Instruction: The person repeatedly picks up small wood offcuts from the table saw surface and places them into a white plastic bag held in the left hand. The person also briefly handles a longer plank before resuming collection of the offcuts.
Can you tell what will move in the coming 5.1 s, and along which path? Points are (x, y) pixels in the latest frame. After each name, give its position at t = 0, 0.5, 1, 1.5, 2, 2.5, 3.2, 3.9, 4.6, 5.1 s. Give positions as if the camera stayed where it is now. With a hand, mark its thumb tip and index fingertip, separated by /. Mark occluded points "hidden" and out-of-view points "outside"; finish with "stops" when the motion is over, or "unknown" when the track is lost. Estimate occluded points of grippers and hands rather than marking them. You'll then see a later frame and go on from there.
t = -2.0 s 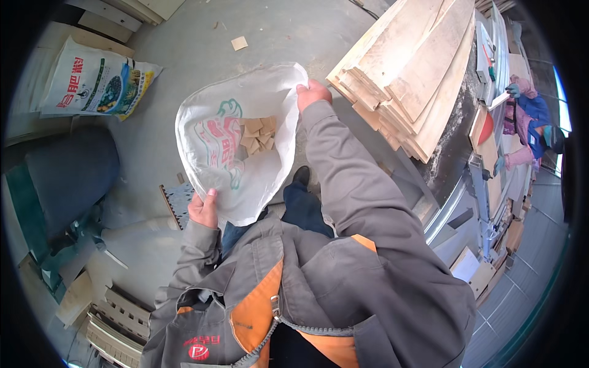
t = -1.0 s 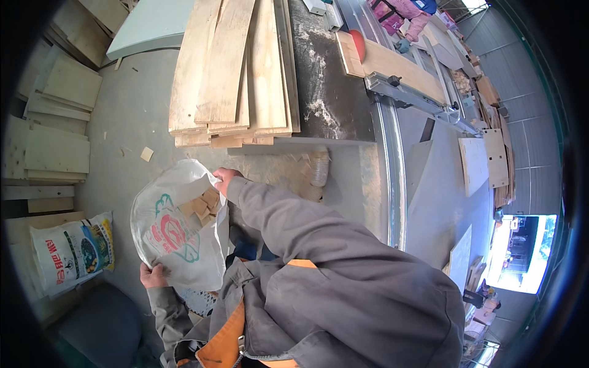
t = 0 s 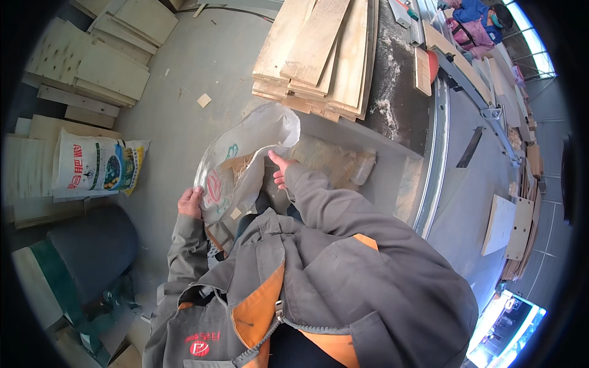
white woven plastic bag: (244, 166) (254, 155) (250, 158) (251, 159) (243, 172) (241, 178) (255, 168) stops
square plywood offcut: (423, 85) (423, 85) (423, 85) (423, 85) (419, 92) (362, 103) stops
pair of square plywood offcuts: (421, 65) (421, 65) (421, 65) (421, 65) (421, 65) (424, 67) (410, 80) (390, 96) (388, 86) (396, 90)
left hand: (198, 188)/(202, 191) (203, 183)/(208, 183) (197, 175)/(199, 164) (190, 186)/(192, 179) (193, 200)/(191, 197) (195, 192)/(193, 189) (215, 178)/(213, 170) (203, 195)/(203, 190) stops
right hand: (270, 153)/(276, 164) (266, 175)/(267, 178) (286, 201)/(286, 203) (366, 170)/(378, 161) (404, 76)/(420, 74) (402, 59)/(418, 58) (390, 71)/(407, 70) (387, 108)/(406, 100) (383, 90)/(407, 83) (396, 89)/(416, 80)

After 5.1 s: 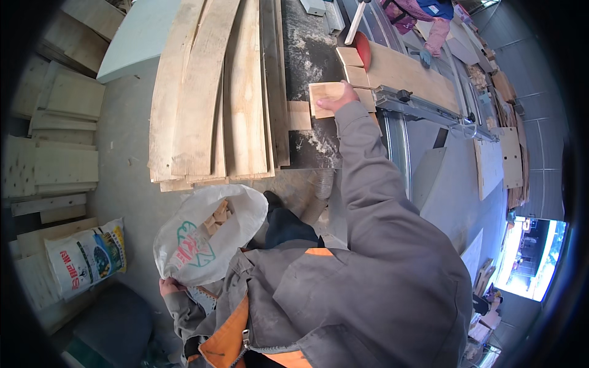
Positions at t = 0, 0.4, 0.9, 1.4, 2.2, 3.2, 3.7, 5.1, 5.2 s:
white woven plastic bag: (208, 233) (206, 232) (208, 231) (213, 234) (209, 231) (217, 226) (218, 244) (246, 239) (244, 238)
square plywood offcut: (298, 116) (292, 124) (310, 117) (234, 231) hidden hidden hidden hidden hidden
pair of square plywood offcuts: (325, 98) (297, 114) (310, 118) (214, 245) hidden hidden hidden hidden hidden
small stack of plywood offcuts: (367, 104) (367, 104) (367, 104) (367, 104) (367, 122) (277, 221) (210, 257) hidden hidden
left hand: (171, 279)/(169, 275) (169, 279)/(168, 275) (171, 278)/(170, 274) (179, 278)/(175, 269) (178, 273)/(175, 262) (193, 268)/(194, 265) (184, 288)/(185, 284) (187, 262)/(189, 259) (186, 261)/(188, 258)
right hand: (321, 102)/(344, 79) (295, 125)/(314, 101) (309, 123)/(319, 110) (245, 235)/(244, 201) (356, 133)/(378, 123) (291, 236)/(287, 206) (209, 268)/(212, 243) (291, 246)/(283, 244) (295, 248)/(287, 246)

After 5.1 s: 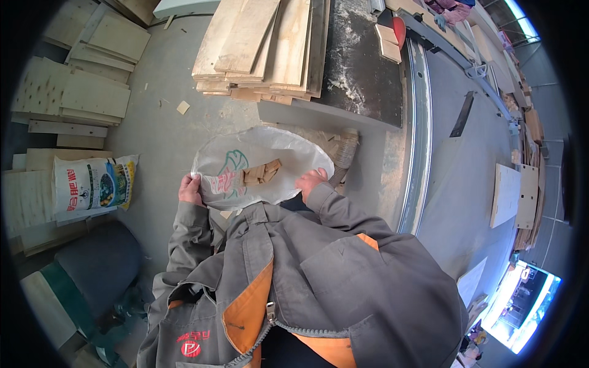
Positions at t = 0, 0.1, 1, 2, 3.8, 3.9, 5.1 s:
white woven plastic bag: (260, 167) (259, 165) (263, 161) (264, 156) (270, 162) (271, 163) (259, 173)
small stack of plywood offcuts: (390, 51) (390, 51) (390, 51) (390, 51) (396, 66) (395, 65) hidden
left hand: (195, 175)/(198, 174) (194, 175)/(197, 173) (201, 164)/(201, 169) (201, 161)/(201, 166) (208, 169)/(206, 176) (208, 169)/(206, 176) (199, 179)/(200, 184)
right hand: (303, 189)/(295, 185) (307, 192)/(299, 188) (305, 190)/(304, 182) (327, 172)/(332, 166) (388, 74)/(407, 69) (387, 73)/(406, 67) (307, 142)/(316, 133)

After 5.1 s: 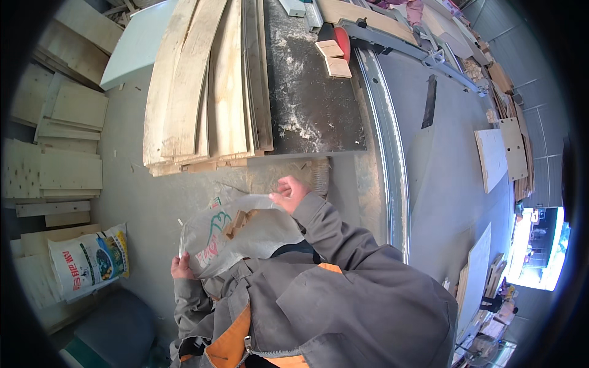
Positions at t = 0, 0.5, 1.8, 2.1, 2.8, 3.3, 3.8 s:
white woven plastic bag: (237, 233) (241, 219) (244, 211) (247, 214) (245, 229) (243, 225) (224, 227)
pair of square plywood offcuts: (334, 58) (334, 58) (304, 101) (298, 102) (320, 140) hidden hidden
left hand: (184, 252)/(186, 256) (187, 243)/(188, 248) (198, 242)/(199, 245) (197, 245)/(197, 247) (200, 246)/(201, 247) (194, 244)/(197, 245) (176, 247)/(180, 249)
right hand: (273, 198)/(280, 184) (299, 180)/(304, 172) (281, 129)/(299, 102) (296, 114)/(312, 87) (312, 154)/(329, 131) (295, 205)/(314, 182) (288, 212)/(287, 210)

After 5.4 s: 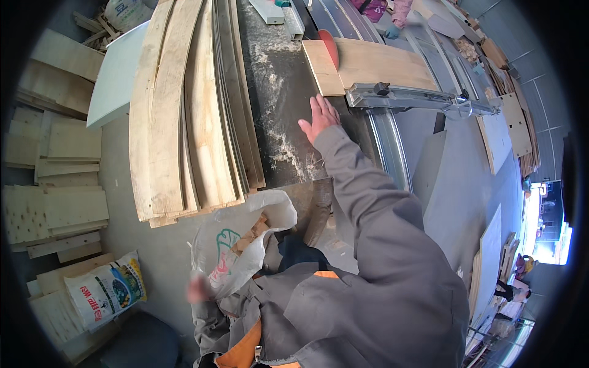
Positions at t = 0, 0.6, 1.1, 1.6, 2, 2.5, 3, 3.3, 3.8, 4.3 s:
white woven plastic bag: (239, 239) (255, 241) (255, 249) (267, 239) (265, 239) (268, 238) (266, 241) (264, 244) (264, 244) (250, 250)
square plywood offcut: (329, 85) (340, 95) (314, 138) (314, 138) (314, 138) (314, 138) (314, 138) (314, 138) (313, 132) (293, 195)
square plywood offcut: (322, 64) (320, 75) (294, 114) (294, 114) (294, 114) (294, 114) (294, 114) (294, 114) (314, 130) (285, 198)
square plywood offcut: (316, 49) (316, 49) (320, 47) (309, 62) (292, 83) (280, 86) (298, 100) (295, 110) (308, 133) (262, 223)
left hand: (204, 278)/(201, 274) (211, 282)/(207, 277) (214, 284)/(210, 278) (222, 268)/(222, 267) (225, 268)/(227, 270) (231, 275)/(233, 278) (229, 279)/(230, 282) (228, 282)/(229, 283) (229, 283)/(230, 284) (218, 279)/(222, 279)
right hand: (308, 122)/(320, 99) (298, 94)/(314, 75) (295, 66)/(312, 49) (290, 86)/(305, 70) (287, 104)/(300, 75) (279, 95)/(296, 76) (301, 113)/(311, 87) (292, 119)/(309, 96) (309, 142)/(320, 115) (278, 226)/(290, 188)

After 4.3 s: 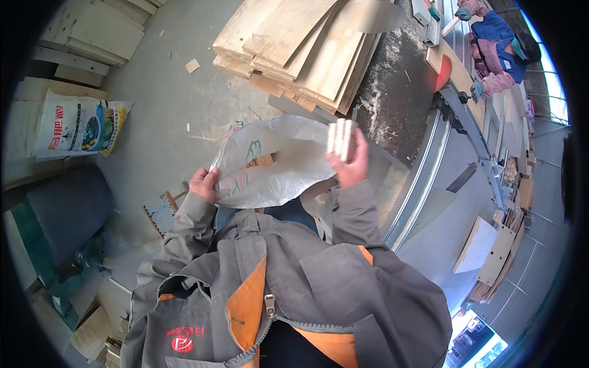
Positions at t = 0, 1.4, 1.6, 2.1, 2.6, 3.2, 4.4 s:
white woven plastic bag: (270, 162) (270, 144) (268, 149) (281, 157) (280, 155) (297, 161) (282, 155)
square plywood offcut: hidden (436, 94) (437, 95) (422, 94) (404, 86) (404, 86) (334, 137)
square plywood offcut: hidden (440, 77) (440, 77) (440, 77) (439, 78) (413, 91) (325, 141)
left hand: (215, 169)/(217, 172) (207, 157)/(207, 163) (209, 162)/(209, 168) (225, 160)/(225, 164) (231, 160)/(229, 163) (246, 158)/(245, 162) (238, 160)/(240, 162)
right hand: (332, 154)/(358, 132) (395, 109)/(413, 101) (409, 76)/(428, 73) (391, 69)/(410, 67) (416, 63)/(430, 59) (380, 80)/(398, 72) (333, 153)/(361, 129)

